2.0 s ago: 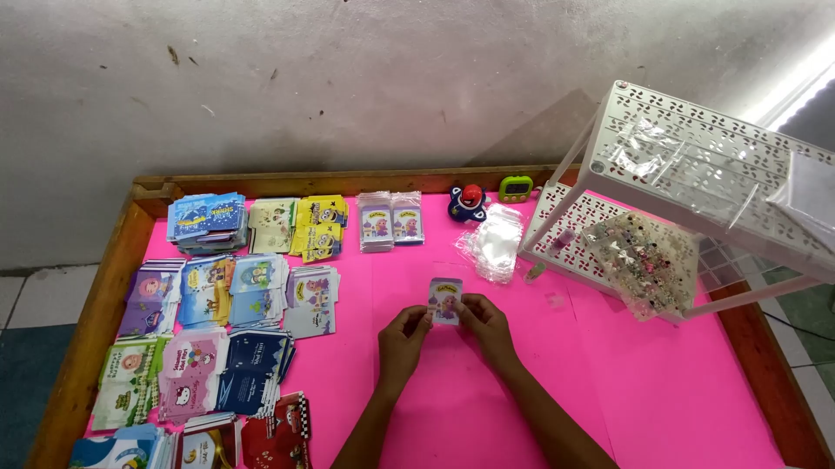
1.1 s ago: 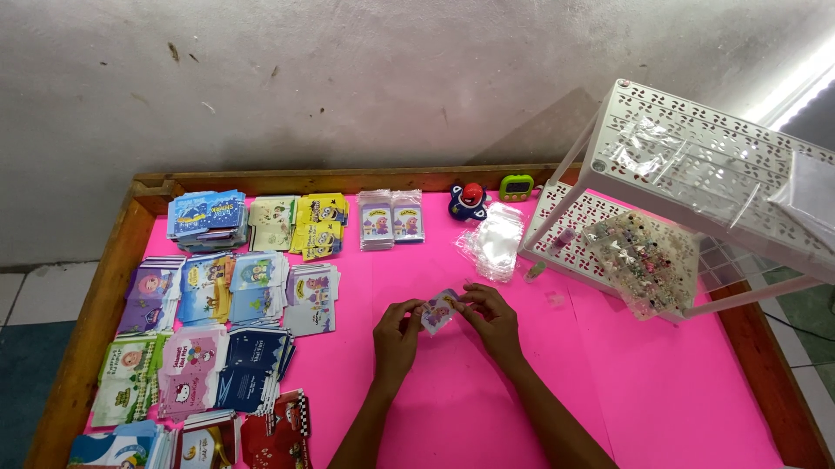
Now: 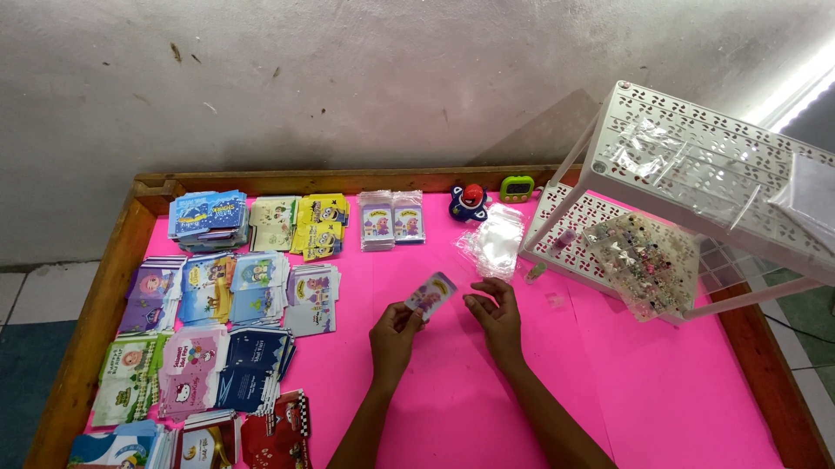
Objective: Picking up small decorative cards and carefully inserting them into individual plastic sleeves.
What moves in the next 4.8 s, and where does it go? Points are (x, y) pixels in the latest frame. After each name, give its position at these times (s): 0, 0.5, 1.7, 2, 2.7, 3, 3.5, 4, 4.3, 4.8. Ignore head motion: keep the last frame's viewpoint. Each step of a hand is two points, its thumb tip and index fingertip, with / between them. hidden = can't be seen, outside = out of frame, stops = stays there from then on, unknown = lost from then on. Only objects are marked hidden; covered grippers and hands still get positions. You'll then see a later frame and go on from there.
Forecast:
purple cartoon card in clear sleeve: (429, 296) (445, 295) (421, 216) (415, 218) stops
left hand: (418, 312)/(418, 309) (435, 323)/(427, 309) (443, 322)/(445, 318) (445, 321)/(446, 317) (440, 321)/(441, 317) (441, 323)/(440, 320) (438, 322)/(439, 319) (352, 295)/(342, 288) (345, 292)/(330, 282) (328, 293)/(327, 295)
right hand: (469, 300)/(486, 280) (458, 313)/(453, 308) (428, 233)/(435, 229) (423, 231)/(431, 228) (421, 232)/(420, 224) (408, 248)/(406, 233) (411, 245)/(408, 226) (423, 318)/(425, 297) (428, 342)/(429, 315) (430, 343)/(430, 315)

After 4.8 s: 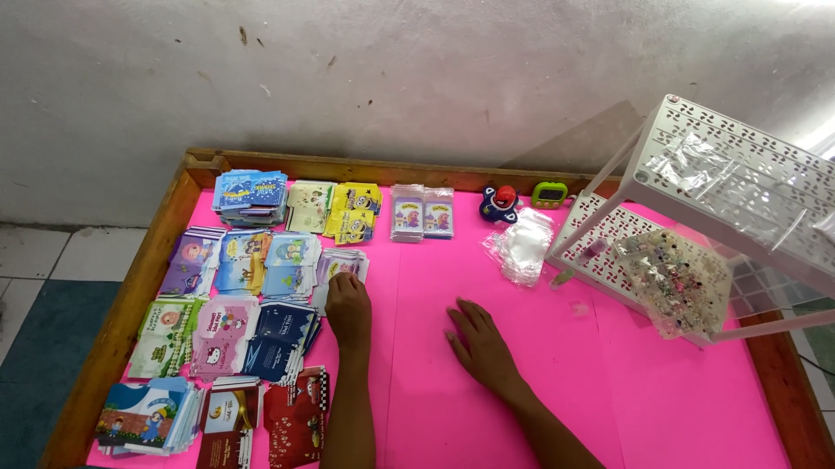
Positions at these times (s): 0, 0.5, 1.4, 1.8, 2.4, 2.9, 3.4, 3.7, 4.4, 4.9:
unfolded lavender card with white back: (337, 276) (344, 268) (472, 312) (459, 306) (454, 314) stops
small glue stick: (562, 278) (562, 278) (562, 278) (562, 278) (491, 304) (483, 305) (458, 342) (486, 322) (485, 312) (484, 307)
left hand: (352, 277)/(350, 278) (362, 273)/(355, 270) (454, 313)/(434, 284) (440, 298)/(434, 280) (443, 309)/(452, 301) stops
right hand: (447, 336)/(449, 310) (447, 336)/(450, 310) (492, 304)/(492, 306) (551, 276)/(579, 274) (478, 309)/(488, 300) (473, 307)/(476, 300) (455, 346)/(454, 338) (476, 329)/(477, 320) (478, 317)/(481, 308) (478, 309)/(479, 300)

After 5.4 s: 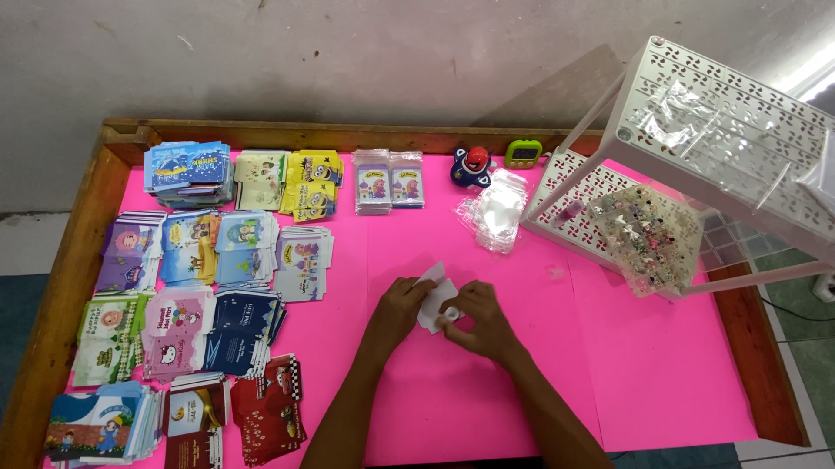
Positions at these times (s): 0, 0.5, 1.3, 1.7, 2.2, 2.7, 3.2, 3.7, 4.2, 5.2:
small glue stick: (450, 314) (455, 312) (465, 282) (465, 282) (449, 318) (455, 310) (470, 292) (469, 286) (470, 298) (456, 312)
right hand: (442, 318)/(443, 313) (447, 318)/(448, 309) (457, 285)/(459, 273) (457, 284)/(460, 273) (440, 322)/(440, 316) (447, 316)/(448, 308) (461, 297)/(464, 288) (461, 288)/(462, 278) (460, 299)/(462, 296) (447, 317)/(448, 310)

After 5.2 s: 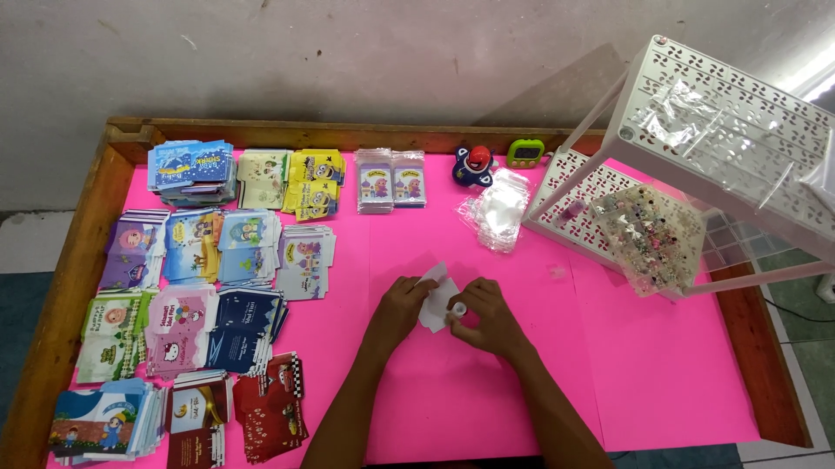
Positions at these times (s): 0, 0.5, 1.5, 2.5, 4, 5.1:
small glue stick: (458, 310) (465, 281) (545, 244) stops
left hand: (425, 290)/(435, 284) (425, 290)/(435, 282) (433, 286)/(432, 282) (443, 320)/(439, 312) (428, 326)/(436, 312) (428, 326)/(437, 312)
right hand: (448, 315)/(449, 309) (458, 284)/(459, 274) (536, 255)/(561, 241) (549, 261)/(574, 248) (439, 321)/(450, 320) (449, 317)/(459, 319)

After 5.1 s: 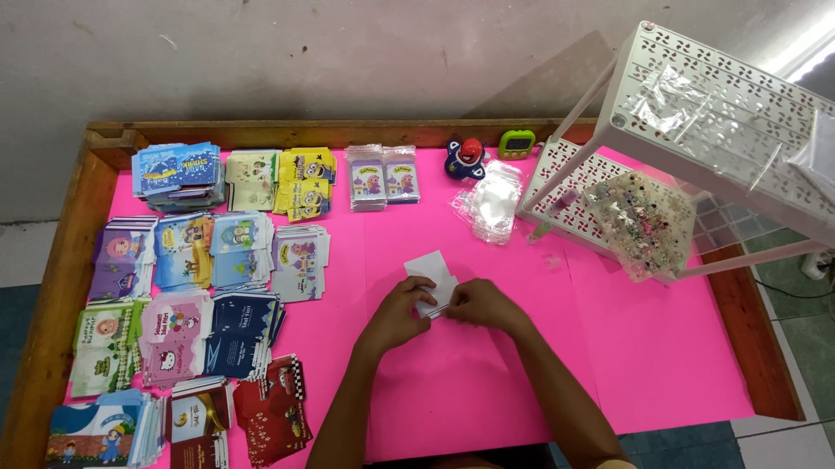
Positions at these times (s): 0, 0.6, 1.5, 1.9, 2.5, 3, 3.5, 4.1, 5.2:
unfolded lavender card with white back: (431, 284) (432, 285) (432, 285) (431, 286) (440, 303) stops
left hand: (426, 323)/(434, 308) (426, 318)/(433, 308) (452, 298)/(435, 278) (448, 296)/(439, 291) (440, 286)/(445, 276) (438, 288)/(443, 284) (436, 299)/(441, 287) (430, 309)/(438, 291) (435, 311)/(440, 288)
right hand: (447, 313)/(457, 314) (463, 307)/(471, 308) (460, 291)/(463, 266) (460, 290)/(460, 266) (460, 293)/(455, 277) (459, 295)/(454, 286) (464, 297)/(456, 285) (449, 281)/(458, 289) (465, 287)/(479, 292)

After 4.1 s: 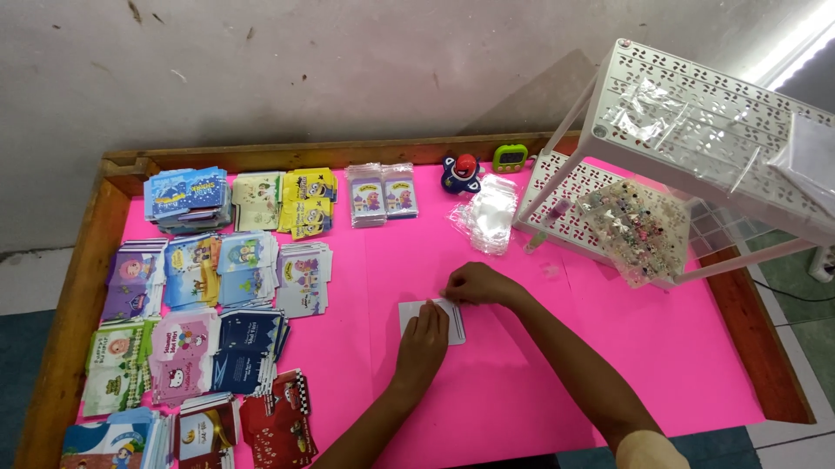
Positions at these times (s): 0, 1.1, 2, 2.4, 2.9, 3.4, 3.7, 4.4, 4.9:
unfolded lavender card with white back: (436, 322) (438, 322) (450, 325) (451, 325) (454, 321) (450, 317) (450, 316) (450, 319) (446, 331)
left hand: (430, 322)/(437, 304) (435, 325)/(439, 302) (445, 317)/(441, 298) (443, 316)/(442, 299) (448, 303)/(445, 299) (443, 291)/(443, 291) (441, 291)/(441, 293) (439, 297)/(437, 299) (438, 304)/(437, 307)
right hand: (447, 294)/(457, 302) (464, 300)/(477, 305) (461, 308)/(465, 300) (459, 307)/(465, 300) (458, 299)/(459, 288) (448, 292)/(452, 277) (450, 288)/(452, 275) (459, 283)/(464, 274) (451, 294)/(451, 280)

